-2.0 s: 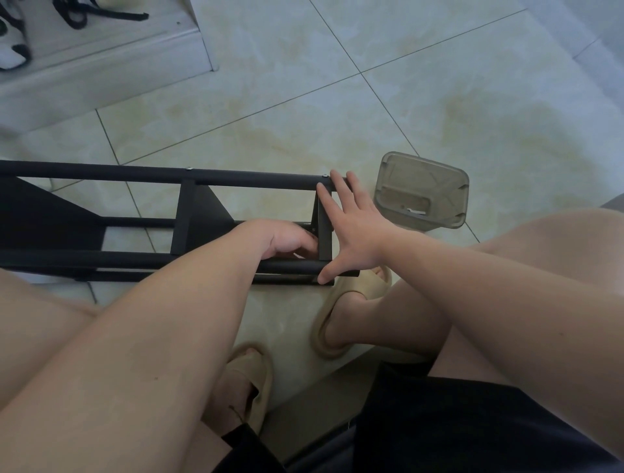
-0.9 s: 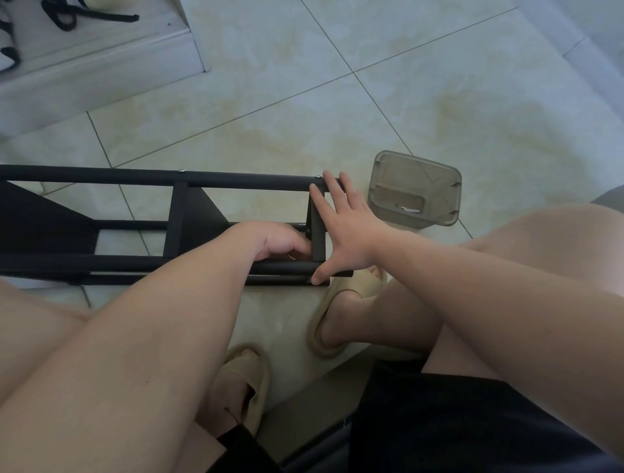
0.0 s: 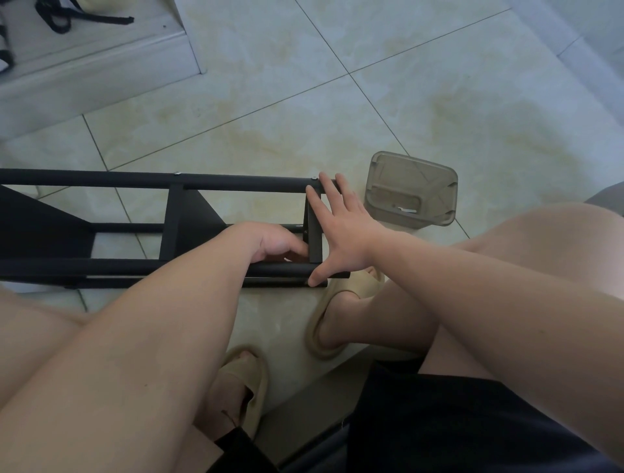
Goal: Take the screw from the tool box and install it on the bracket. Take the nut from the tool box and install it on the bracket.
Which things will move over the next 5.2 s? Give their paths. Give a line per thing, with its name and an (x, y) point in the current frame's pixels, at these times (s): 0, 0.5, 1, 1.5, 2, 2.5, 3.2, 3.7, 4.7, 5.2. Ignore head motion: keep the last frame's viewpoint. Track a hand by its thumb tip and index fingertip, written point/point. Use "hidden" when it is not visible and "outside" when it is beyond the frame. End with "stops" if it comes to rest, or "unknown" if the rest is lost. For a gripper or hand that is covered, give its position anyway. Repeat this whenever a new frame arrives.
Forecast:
black metal shelf rack (bracket): (180, 229) (180, 229) (179, 230) (143, 203) (133, 188) (166, 181) (208, 198) (198, 176) stops
left hand: (311, 260)/(312, 265) (310, 258)/(313, 264) (305, 245)/(315, 247) (250, 203)/(229, 214) (199, 187)/(194, 181) (212, 121)/(213, 118) (212, 114)/(213, 106) (264, 135)/(251, 105) (372, 207)/(374, 207) (376, 205)/(375, 204)
right hand: (303, 283)/(311, 183) (304, 283)/(311, 184) (307, 279)/(311, 181) (288, 210)/(291, 186) (282, 162)/(269, 127) (293, 102)/(289, 91) (262, 110)/(265, 82) (294, 119)/(297, 91) (420, 214)/(417, 218) (417, 214)/(416, 214)

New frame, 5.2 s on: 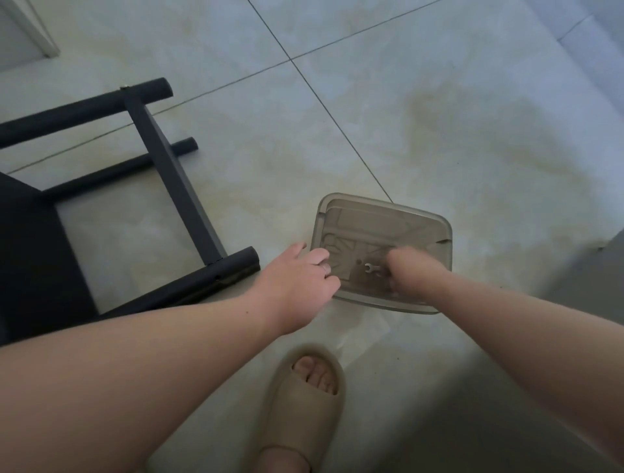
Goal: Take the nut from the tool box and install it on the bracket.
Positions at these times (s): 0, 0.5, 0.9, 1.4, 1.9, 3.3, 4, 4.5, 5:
black metal shelf rack (bracket): (54, 229) (54, 229) (54, 229) (27, 233) (25, 236) (15, 243) (10, 245) (8, 247) (5, 248)
silver screw: hidden hidden (236, 276) (227, 273) (229, 282) (215, 281) stops
left hand: (326, 286)/(325, 279) (226, 235)/(232, 220) (154, 217)/(164, 224) (204, 228)/(214, 260) (210, 245)/(211, 272) (205, 245)/(207, 267) stops
right hand: (392, 278)/(389, 278) (341, 231)/(329, 236) (248, 277)/(250, 277) (243, 281)/(238, 280) (244, 294)/(238, 291) (220, 286)/(217, 284) (218, 285)/(217, 291) (218, 288)/(215, 294) (219, 288)/(215, 286)

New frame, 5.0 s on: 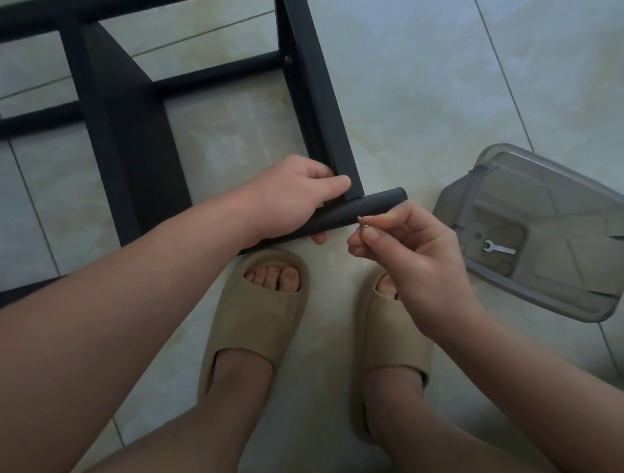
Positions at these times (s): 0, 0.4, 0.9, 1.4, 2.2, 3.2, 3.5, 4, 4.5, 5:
left hand: (347, 178)/(336, 208) (347, 176)/(335, 206) (347, 176)/(336, 207) (343, 176)/(329, 197) (465, 278)/(452, 243) (455, 250)/(453, 239) (455, 237)/(444, 229) (372, 112)/(403, 143) (282, 176)/(311, 149) (321, 184)/(341, 185)
right hand: (366, 233)/(369, 231) (363, 231)/(364, 231) (362, 227)/(363, 229) (351, 207)/(364, 185) (489, 243)/(484, 231) (456, 247)/(457, 246) (491, 216)/(500, 213) (421, 155)/(433, 144) (364, 190)/(353, 132) (349, 222)/(307, 102)

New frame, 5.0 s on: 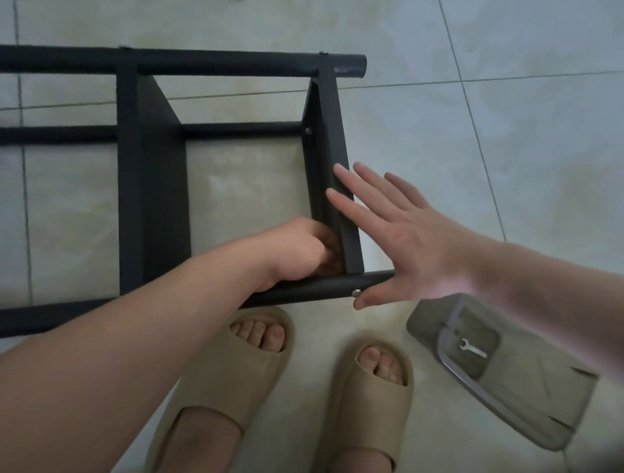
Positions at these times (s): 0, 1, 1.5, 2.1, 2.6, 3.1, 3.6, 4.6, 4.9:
left hand: (326, 257)/(344, 261) (318, 275)/(335, 280) (315, 262)/(330, 262) (318, 276)/(334, 283) (315, 272)/(333, 281) (327, 263)/(330, 264) (327, 282)/(335, 281) (331, 282)/(341, 286) (333, 280)/(338, 283)
right hand: (350, 304)/(330, 188) (322, 306)/(322, 192) stops

